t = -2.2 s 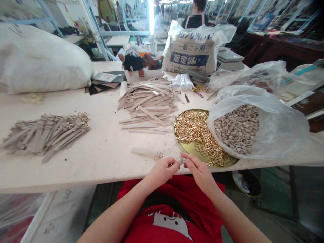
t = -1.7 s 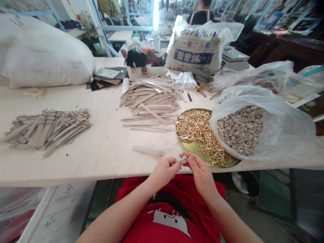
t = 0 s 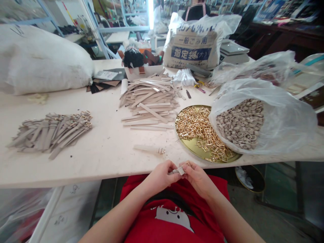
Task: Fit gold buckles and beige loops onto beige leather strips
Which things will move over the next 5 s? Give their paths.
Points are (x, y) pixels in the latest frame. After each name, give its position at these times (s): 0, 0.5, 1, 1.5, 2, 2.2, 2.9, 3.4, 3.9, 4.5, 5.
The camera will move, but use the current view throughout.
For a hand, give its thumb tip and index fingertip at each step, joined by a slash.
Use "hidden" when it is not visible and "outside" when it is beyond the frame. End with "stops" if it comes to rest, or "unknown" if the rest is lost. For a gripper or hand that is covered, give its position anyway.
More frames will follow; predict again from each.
beige leather strip with gold buckle: (173, 172) (172, 173) (174, 179) (174, 179) (173, 177) (173, 179) (151, 154) hidden hidden (127, 159) (127, 159)
beige leather strip: (148, 128) (148, 128) (148, 128) (148, 128) (148, 128) (148, 128) (148, 128) (148, 128) (146, 131) (171, 180) (177, 179)
small beige loop: (181, 171) (178, 171) (178, 179) (181, 179) (181, 176) (180, 178) hidden hidden hidden hidden hidden
left hand: (181, 174)/(177, 173) (181, 176)/(178, 174) (181, 182)/(182, 178) (182, 180)/(181, 185) (177, 178)/(174, 186) (179, 178)/(178, 187) (156, 155)/(156, 147) (141, 142)/(139, 133) (153, 131)/(155, 131) (185, 169)/(184, 173) (190, 165)/(189, 167)
right hand: (183, 166)/(184, 171) (181, 168)/(180, 170) (181, 176)/(181, 179) (182, 176)/(183, 178) (183, 174)/(182, 175) (182, 177)/(182, 178) (166, 149)/(163, 147) (166, 151)/(164, 150) (169, 148)/(165, 147) (222, 143)/(218, 143) (237, 132)/(237, 135)

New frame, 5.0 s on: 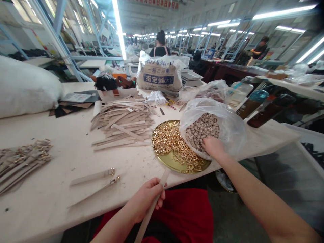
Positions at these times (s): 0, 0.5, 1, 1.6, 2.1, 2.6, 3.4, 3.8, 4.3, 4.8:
beige leather strip: (153, 205) (156, 211) (154, 212) (150, 209) (155, 190) (159, 191) (148, 191) (148, 191) (149, 182) (150, 173)
small beige loop: hidden (174, 169) (169, 176) (166, 174) (166, 184) (163, 185) hidden hidden hidden hidden
gold buckle: hidden hidden hidden hidden hidden hidden hidden hidden (167, 158) (160, 169)
left hand: (165, 185)/(164, 188) (165, 192)/(170, 186) (163, 193)/(169, 184) (159, 188)/(166, 186) (156, 188)/(157, 198) (160, 193)/(164, 192) (154, 177)/(155, 182) (155, 179)/(156, 183) (156, 170)/(157, 174) (156, 171)/(156, 174)
right hand: (204, 143)/(205, 145) (170, 173)/(170, 171) (171, 172)/(170, 172) (167, 172)/(168, 173) (168, 184)/(166, 179) (165, 185)/(165, 181) (174, 158)/(175, 159) (172, 156)/(173, 158) (169, 160)/(169, 159) (162, 171)/(159, 172)

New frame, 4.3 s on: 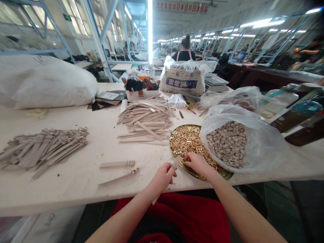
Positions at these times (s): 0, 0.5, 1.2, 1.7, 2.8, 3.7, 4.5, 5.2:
beige leather strip: (167, 178) (168, 169) (164, 181) (165, 181) (168, 185) (169, 182) (167, 187) (165, 194)
gold buckle: (184, 160) (178, 168) (179, 180) (176, 179) (179, 176) (179, 173) (171, 179) (171, 184)
left hand: (174, 168)/(175, 172) (176, 169)/(175, 172) (173, 180)/(173, 184) (172, 181)/(170, 185) (172, 183)/(172, 191) (171, 182)/(173, 184) (172, 186)/(173, 189) (173, 188)/(172, 191)
right hand: (186, 162)/(186, 161) (180, 170)/(177, 171) (175, 185)/(172, 174) (175, 185)/(173, 178) (182, 175)/(180, 172) (179, 176)/(177, 174) (173, 181)/(172, 180) (173, 185)/(171, 184)

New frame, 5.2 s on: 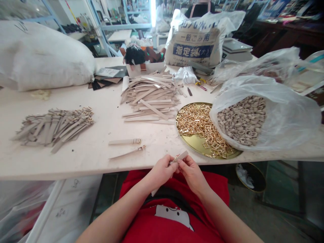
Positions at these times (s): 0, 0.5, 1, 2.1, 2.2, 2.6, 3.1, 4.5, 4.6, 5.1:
beige leather strip: (170, 168) (171, 168) (173, 164) (170, 167) (170, 168) (171, 165) (181, 152) (173, 158) (173, 158) (171, 162)
small beige loop: hidden hidden hidden hidden hidden (235, 130) (195, 143) (179, 153) (178, 155) (179, 162)
left hand: (178, 163)/(177, 166) (181, 161)/(177, 165) (180, 163)/(175, 169) (183, 159)/(178, 165) (183, 159)/(179, 166) (183, 156)/(179, 163) (189, 146)/(187, 153) (178, 157)/(180, 153) (176, 157)/(178, 150) (178, 163)/(175, 157)
right hand: (178, 161)/(176, 159) (182, 157)/(183, 164) (179, 159)/(181, 163) (236, 134)/(235, 135) (234, 133)/(234, 134) (236, 130)/(236, 133) (198, 143)/(197, 143) (183, 151)/(181, 152) (182, 152)/(180, 154) (181, 160)/(176, 160)

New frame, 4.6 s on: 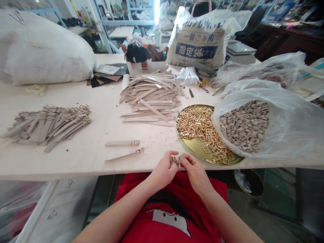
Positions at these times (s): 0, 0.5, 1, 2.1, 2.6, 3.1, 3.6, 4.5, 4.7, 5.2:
beige leather strip with gold buckle: (123, 143) (123, 143) (123, 143) (123, 143) (123, 143) (123, 143) (123, 143) (55, 121) hidden hidden
beige leather strip with gold buckle: (125, 156) (125, 156) (125, 156) (125, 156) (125, 156) (125, 156) (125, 156) (61, 124) hidden hidden
beige leather strip: (172, 163) (170, 168) (172, 176) (174, 184) (176, 186) (173, 184) (144, 168) (56, 126) hidden hidden
gold buckle: (175, 160) (176, 165) (183, 166) (193, 177) (194, 181) hidden hidden hidden hidden hidden
small beige loop: (178, 160) (179, 168) (181, 171) (182, 182) (183, 185) (181, 182) (153, 166) hidden hidden hidden
left hand: (176, 163)/(178, 155) (178, 169)/(174, 162) (180, 179)/(176, 176) (183, 184)/(184, 184) (184, 185)/(184, 184) (181, 187)/(179, 194) (148, 168)/(145, 171) (72, 125)/(67, 117) (109, 122)/(110, 116) (145, 124)/(144, 126)
right hand: (182, 157)/(180, 159) (182, 166)/(176, 166) (184, 167)/(184, 173) (185, 178)/(185, 180) (185, 180)/(184, 182) (186, 177)/(178, 171) (158, 165)/(154, 160) (158, 159)/(156, 156) (158, 158)/(155, 156) (160, 155)/(157, 151)

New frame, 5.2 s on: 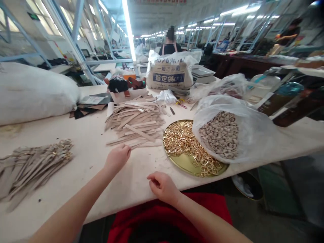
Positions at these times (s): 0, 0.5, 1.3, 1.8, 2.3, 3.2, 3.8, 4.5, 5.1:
beige leather strip: (129, 146) (154, 177) (167, 199) (170, 197) (169, 179) (168, 177) (157, 186) (157, 179) (155, 181)
small beige loop: hidden hidden hidden hidden (179, 158) (173, 174) hidden hidden hidden
left hand: (131, 150)/(131, 152) (150, 180)/(149, 180) (177, 181)/(182, 179) (177, 179)/(181, 172) (171, 174)/(174, 182) (169, 176)/(170, 170) (162, 171)/(163, 176) (167, 171)/(165, 174) (165, 171)/(163, 175)
right hand: (151, 182)/(147, 178) (181, 182)/(182, 190) (218, 145)/(215, 144) (216, 142)/(218, 144) (181, 157)/(180, 155) (172, 177)/(172, 174) (185, 149)/(186, 150) (168, 172)/(166, 173) (168, 174)/(166, 161)

